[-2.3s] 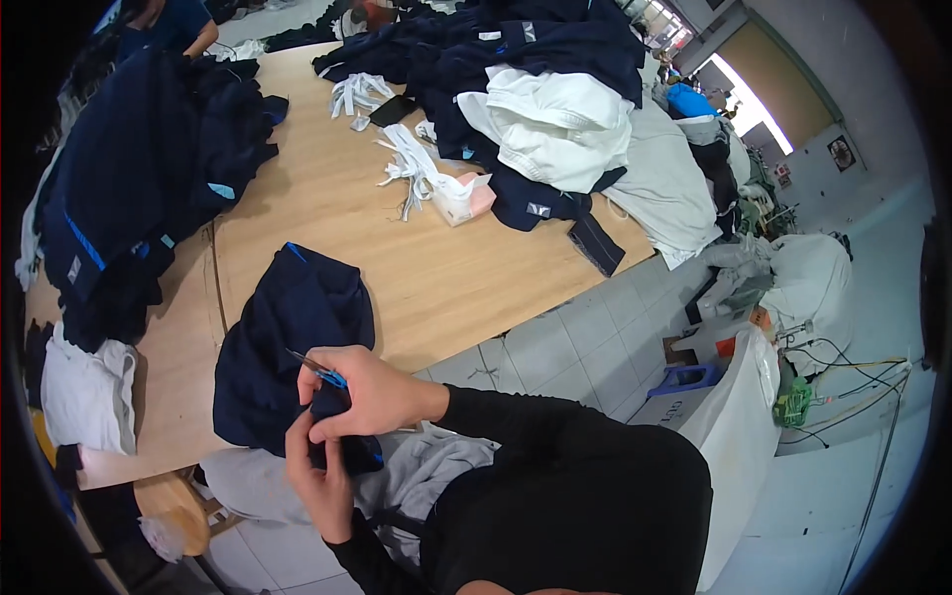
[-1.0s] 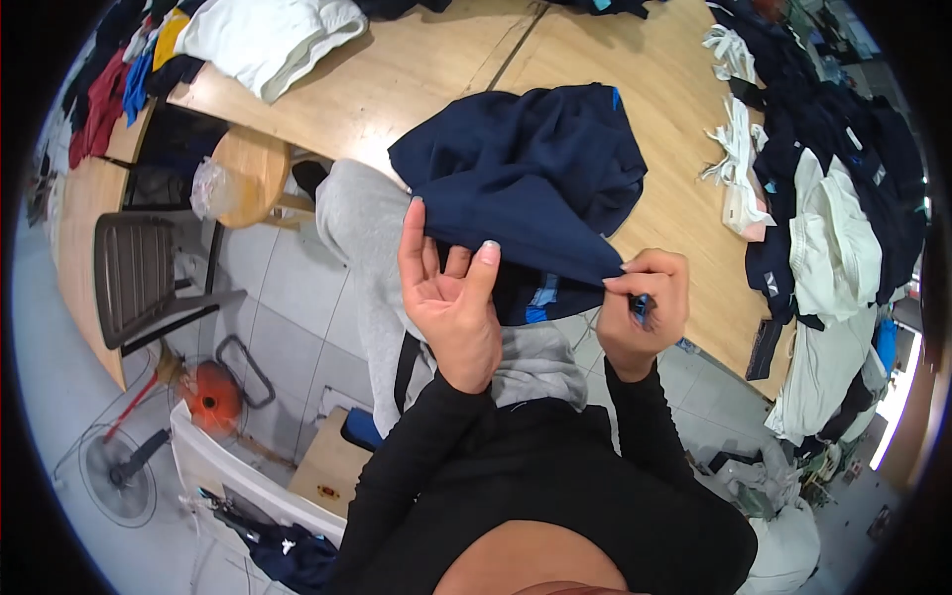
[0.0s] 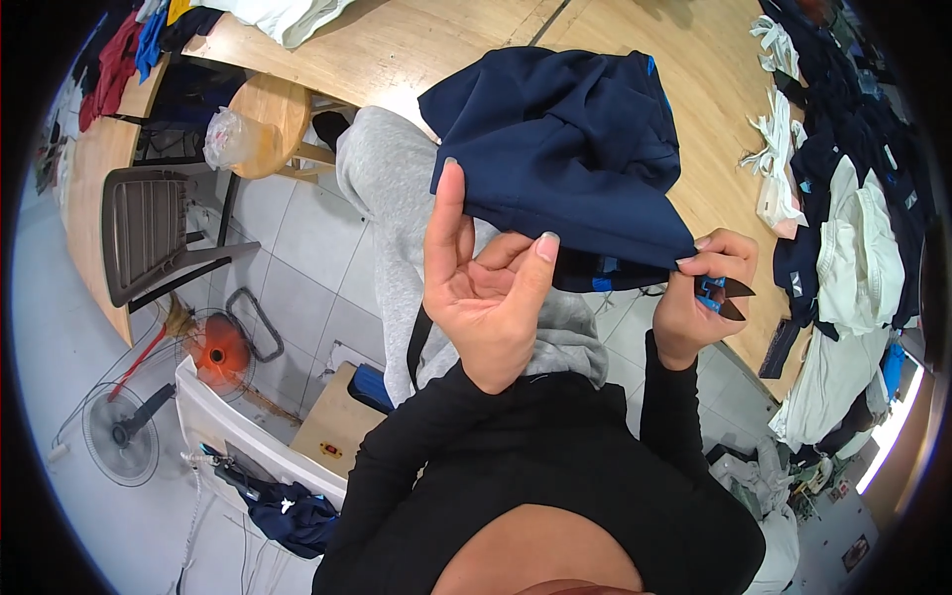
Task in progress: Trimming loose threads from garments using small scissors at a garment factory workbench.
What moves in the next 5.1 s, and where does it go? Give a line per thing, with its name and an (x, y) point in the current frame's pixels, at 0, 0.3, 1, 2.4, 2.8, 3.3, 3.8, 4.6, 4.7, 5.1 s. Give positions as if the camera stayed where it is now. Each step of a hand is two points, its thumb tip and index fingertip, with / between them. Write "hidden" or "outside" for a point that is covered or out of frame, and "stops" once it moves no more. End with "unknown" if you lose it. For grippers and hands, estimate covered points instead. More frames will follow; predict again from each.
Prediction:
navy shorts with blue stripe: (558, 156) (545, 148) (565, 122) (524, 145) (522, 160) (514, 167) (541, 161) (528, 163) (526, 164) (533, 159)
blue thread snips: (718, 296) (637, 291) (696, 210) (515, 240) (686, 235) (696, 232) (736, 236) (739, 212) (740, 210) (703, 208)
left hand: (549, 246)/(442, 167) (489, 215)/(433, 166) (569, 194)/(568, 185) (390, 206)/(386, 211) (404, 240)/(392, 236) (397, 238)/(387, 222) (427, 257)/(445, 231) (406, 221)/(442, 214) (411, 222)/(444, 214) (399, 231)/(402, 221)
right hand: (684, 257)/(688, 259) (613, 272)/(609, 268) (693, 214)/(704, 205) (498, 238)/(514, 221) (650, 223)/(661, 220) (663, 229)/(676, 215) (698, 218)/(711, 209) (722, 193)/(708, 181) (724, 192)/(709, 180) (685, 204)/(678, 175)

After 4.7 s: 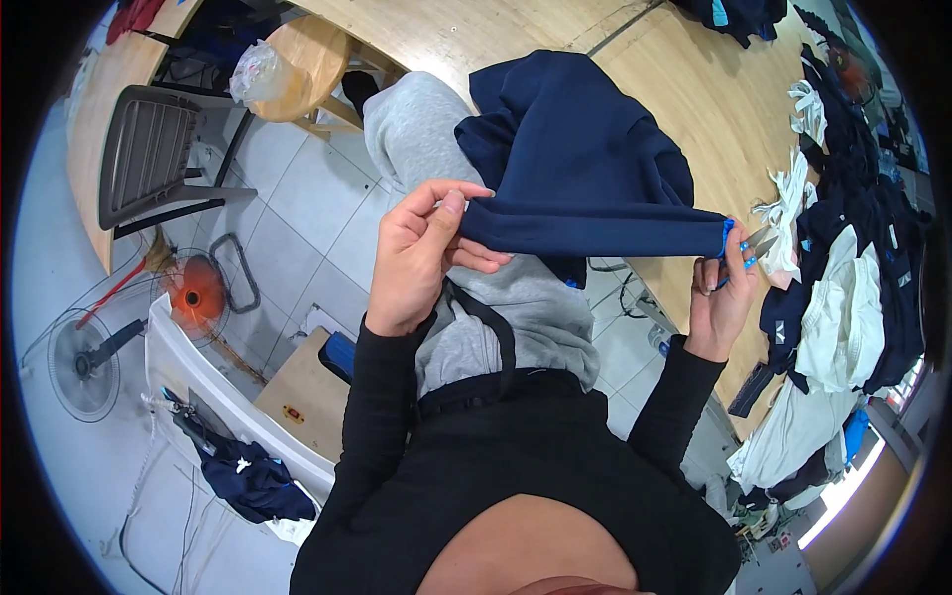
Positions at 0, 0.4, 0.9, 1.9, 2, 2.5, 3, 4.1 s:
navy shorts with blue stripe: (573, 164) (581, 161) (579, 161) (517, 165) (513, 164) (530, 170) (487, 169) (475, 170)
blue thread snips: (750, 253) (722, 243) (715, 253) (727, 257) stops
left hand: (454, 192)/(485, 193) (429, 200)/(434, 191) (417, 221)/(430, 208) (326, 188)/(327, 178) (334, 198)/(317, 179) (398, 217)/(395, 218) (359, 208)/(348, 194) (451, 235)/(436, 185)
right hand: (741, 233)/(729, 220) (708, 235)/(706, 208) (675, 250)/(691, 216) (647, 218)/(654, 199) (638, 218)/(642, 200) (649, 225)/(655, 220) (592, 239)/(591, 238) (487, 311)/(472, 290)

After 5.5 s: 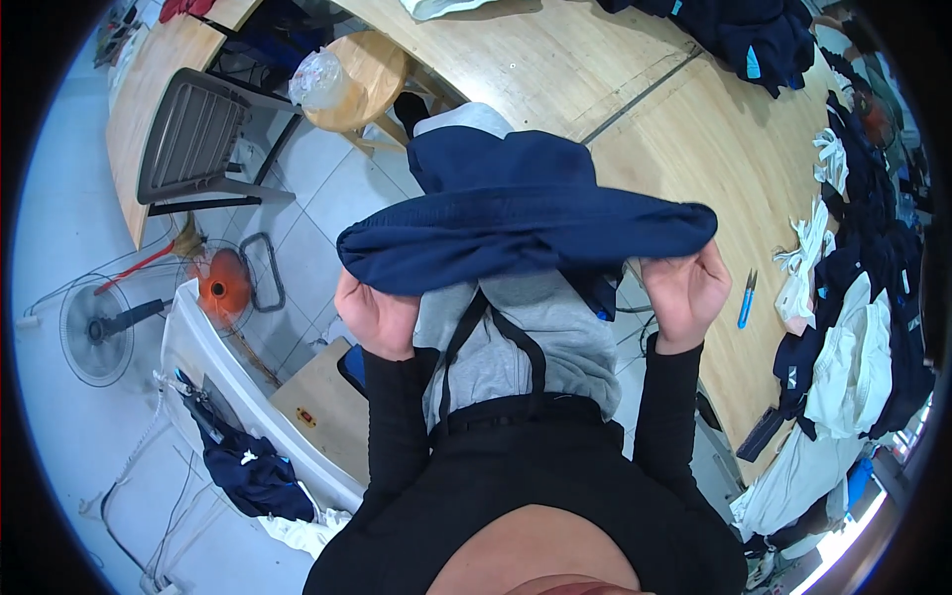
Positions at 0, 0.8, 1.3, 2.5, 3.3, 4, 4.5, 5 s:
navy shorts with blue stripe: (521, 220) (536, 244) (530, 214) (555, 212) (567, 245) (547, 233) (500, 234) (500, 223)
left hand: (345, 257)/(361, 229) (363, 252)/(390, 225) (396, 244)/(398, 210) (458, 194)/(464, 205) (548, 296)/(517, 190) (550, 325)/(544, 304) (551, 317)/(543, 309) (435, 306)/(452, 272)
right hand: (707, 232)/(697, 212) (712, 246)/(696, 244) (659, 251)/(649, 238) (596, 260)/(608, 238) (613, 274)/(624, 239) (637, 250)/(628, 261) (651, 237)/(644, 269) (604, 239)/(617, 204)

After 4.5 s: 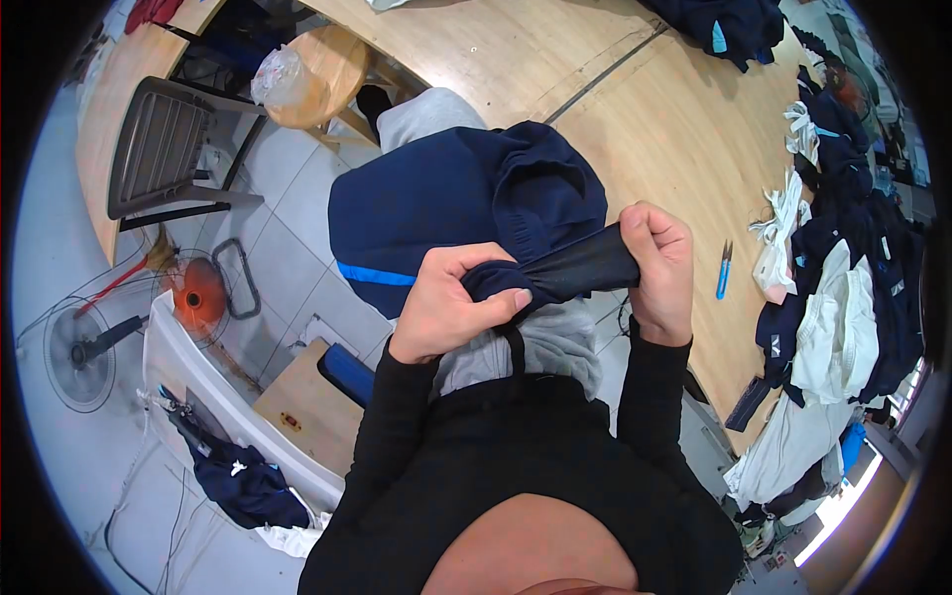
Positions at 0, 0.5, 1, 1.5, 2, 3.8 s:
navy shorts with blue stripe: (469, 216) (469, 205) (482, 211) (480, 215) (477, 214) (455, 232)
left hand: (526, 297)/(518, 289) (407, 293)/(422, 258) (377, 274)/(383, 233) (424, 278)/(429, 296) (439, 249)/(440, 243) (430, 280)/(428, 258)
right hand: (624, 210)/(619, 243) (576, 215)/(588, 180) (568, 250)/(580, 230) (585, 254)/(572, 224) (572, 250)/(561, 233) (524, 256)/(533, 234)

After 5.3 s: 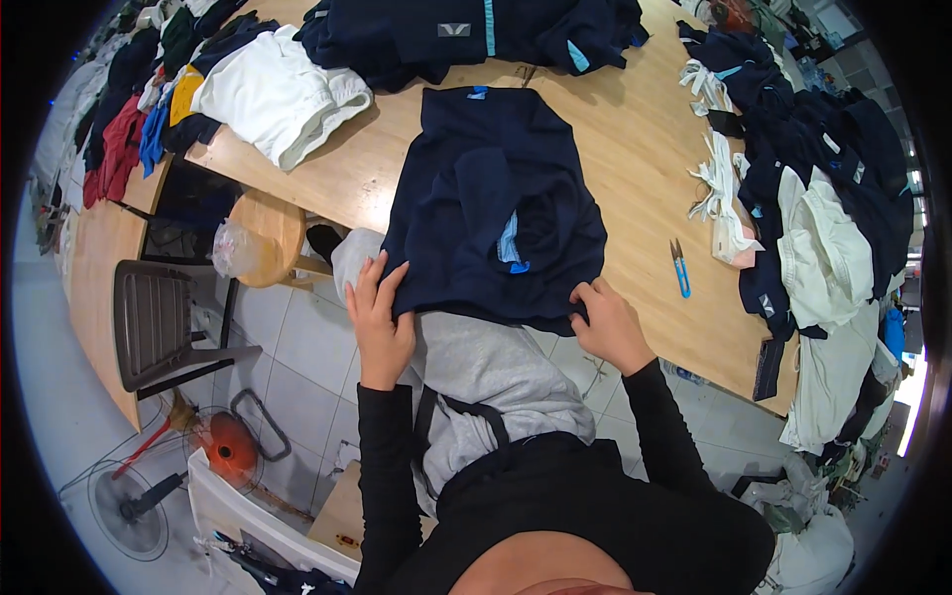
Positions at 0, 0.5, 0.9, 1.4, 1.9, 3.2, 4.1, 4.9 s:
navy shorts with blue stripe: (491, 211) (498, 199) (483, 198) (652, 142) (502, 191) (905, 161) (877, 152) (877, 152)
left hand: (397, 313)/(405, 269) (415, 310)/(415, 267) (438, 313)/(422, 270) (473, 277)/(445, 236) (473, 281)/(420, 230) (333, 334)/(314, 303) (510, 318)/(502, 269) (410, 286)/(386, 248)
right hand: (578, 317)/(580, 302) (599, 262)/(589, 228) (483, 306)/(446, 259) (693, 166)/(726, 131) (617, 210)/(604, 200) unknown

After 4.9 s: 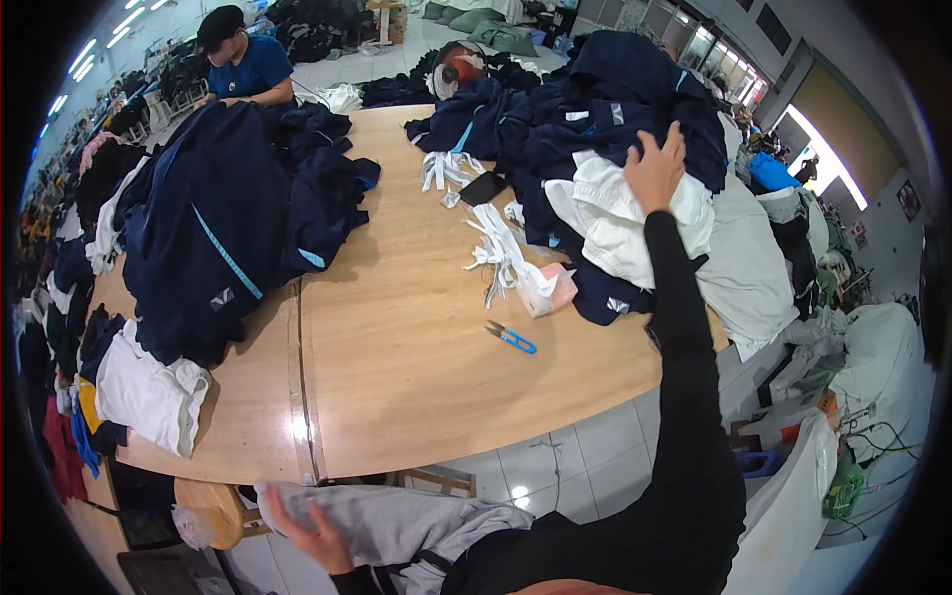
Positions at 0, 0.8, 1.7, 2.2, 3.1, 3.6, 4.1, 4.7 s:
blue thread snips: (513, 338) (513, 338) (513, 338) (513, 338) (513, 338) (513, 338) (513, 338) (483, 359)
navy shorts with blue stripe and logo: (687, 149) (691, 161) (692, 165) (696, 163) (544, 358) (312, 432) (315, 437) (314, 445)
left hand: (309, 505)/(275, 488) (258, 570)/(249, 575) (258, 576)/(244, 578) (254, 581)/(244, 581) (243, 538)/(222, 526) (374, 510)/(374, 506) (384, 482)/(393, 476) (382, 503)/(378, 497)
right hand: (634, 151)/(643, 133) (679, 169)/(721, 172) (705, 176)/(705, 175) (724, 180)/(725, 180) (817, 218)/(809, 198) (392, 461)/(391, 461) (421, 468)/(410, 466) (490, 359)/(489, 356)

